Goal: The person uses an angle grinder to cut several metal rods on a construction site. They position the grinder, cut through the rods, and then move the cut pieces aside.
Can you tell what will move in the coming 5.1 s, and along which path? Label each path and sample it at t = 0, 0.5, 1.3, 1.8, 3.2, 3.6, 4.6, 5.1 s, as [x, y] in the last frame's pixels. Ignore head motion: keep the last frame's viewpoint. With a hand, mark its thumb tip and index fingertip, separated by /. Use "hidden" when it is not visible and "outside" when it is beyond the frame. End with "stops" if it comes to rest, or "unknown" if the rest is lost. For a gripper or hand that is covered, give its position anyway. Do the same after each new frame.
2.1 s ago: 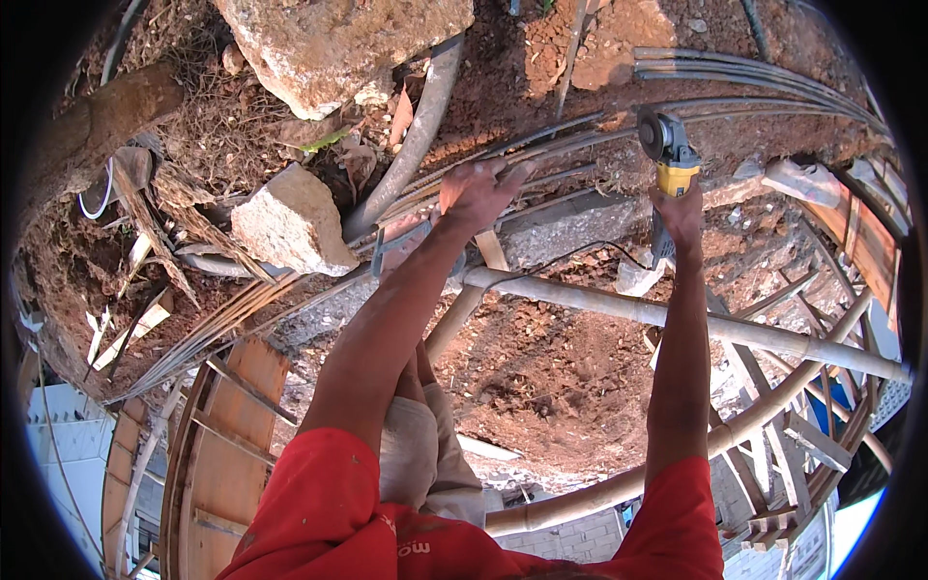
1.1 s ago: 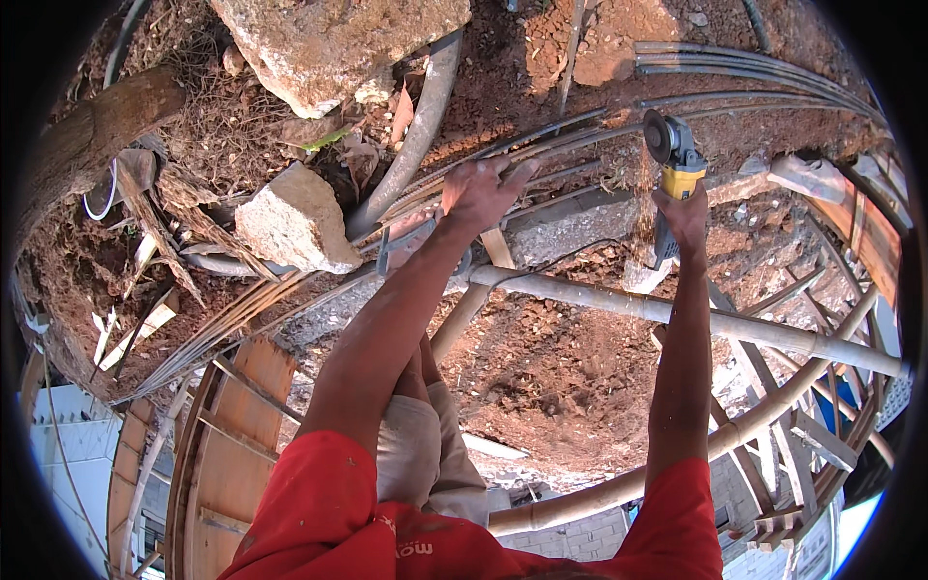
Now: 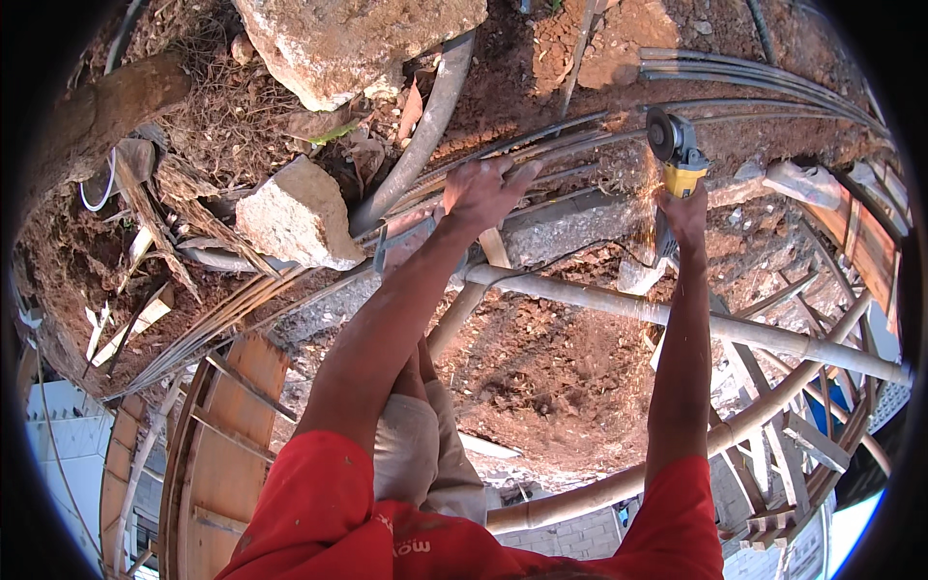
yellow and black angle grinder: [682, 181] [672, 209] [678, 192] [680, 211] [677, 373] [656, 432] [675, 536] [612, 488]
bundle of long metal rods: [415, 199] [413, 199] [415, 195] [420, 199] [634, 451] stops
left hand: [541, 169]/[512, 166] [543, 166]/[505, 157] [542, 166]/[501, 161] [541, 171]/[506, 160] [594, 392]/[556, 345] [564, 451]/[545, 409] [588, 512]/[615, 479] [483, 442]/[471, 398]
right hand: [661, 190]/[672, 178] [653, 213]/[665, 203] [655, 199]/[669, 186] [657, 216]/[667, 205] [642, 340]/[643, 333] [621, 399]/[627, 390] [633, 520]/[652, 492] [561, 472]/[583, 456]

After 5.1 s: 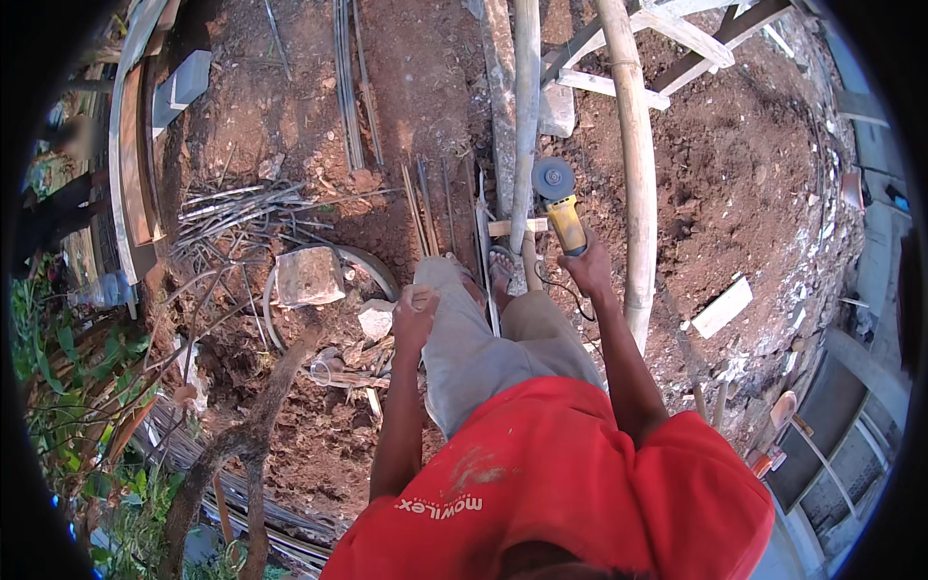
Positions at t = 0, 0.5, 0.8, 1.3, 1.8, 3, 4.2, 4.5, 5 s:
yellow and black angle grinder: [566, 225] [555, 255] [548, 233] [552, 206] [549, 209] [555, 221] stops
bundle of long metal rods: [429, 239] [429, 239] [429, 239] [429, 239] [429, 239] [429, 239] [427, 293] [429, 287] [438, 288]
left hand: [439, 299]/[426, 294] [423, 371]/[420, 371] [416, 357]/[415, 358] [421, 339]/[420, 341] [426, 337]/[423, 338] [433, 305]/[432, 308] [461, 297]/[426, 303] [453, 294]/[419, 304] [443, 307]/[430, 312]
right hand: [559, 259]/[575, 232] [545, 280]/[560, 273] [537, 255]/[546, 258] [546, 221]/[561, 224] [546, 232]/[562, 225] [619, 161]/[653, 150] [632, 165]/[667, 155] [519, 218]/[520, 211] [452, 274]/[456, 263]

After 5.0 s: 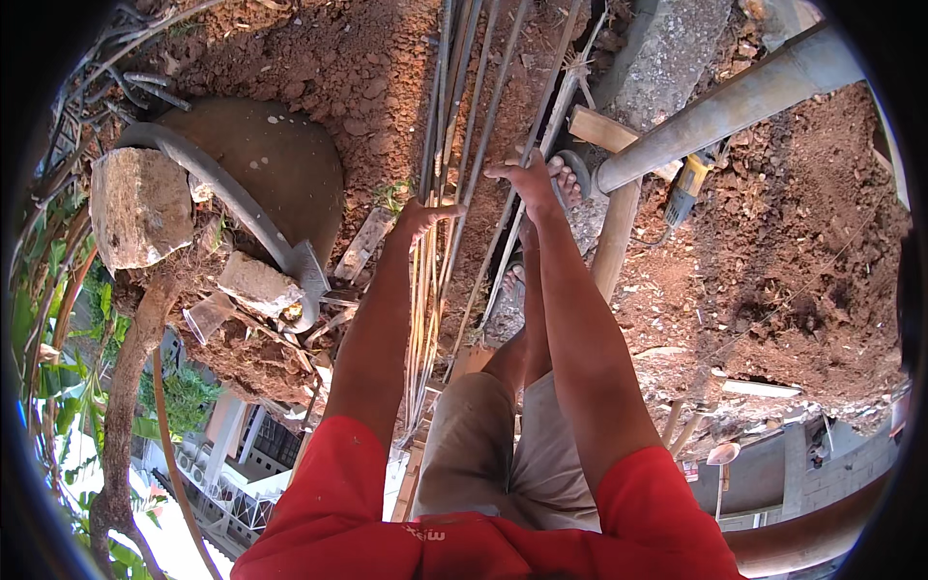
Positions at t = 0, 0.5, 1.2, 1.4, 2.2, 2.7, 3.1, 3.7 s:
bundle of long metal rods: [431, 225] [481, 201] [479, 217] [468, 206] [461, 219] [456, 226] [404, 246] [440, 221]
left hand: [447, 208]/[426, 198] [509, 223]/[470, 198] [495, 233]/[469, 208] [489, 210]/[463, 193] [493, 211]/[457, 184] [486, 212]/[446, 190] [430, 228]/[405, 216] [458, 202]/[424, 183]
right hand: [483, 176]/[502, 150] [475, 182]/[500, 171] [480, 214]/[522, 167] [631, 178]/[640, 155] [709, 404]/[712, 406] [687, 366]/[688, 358] [706, 375]/[706, 365] [698, 374]/[699, 366]

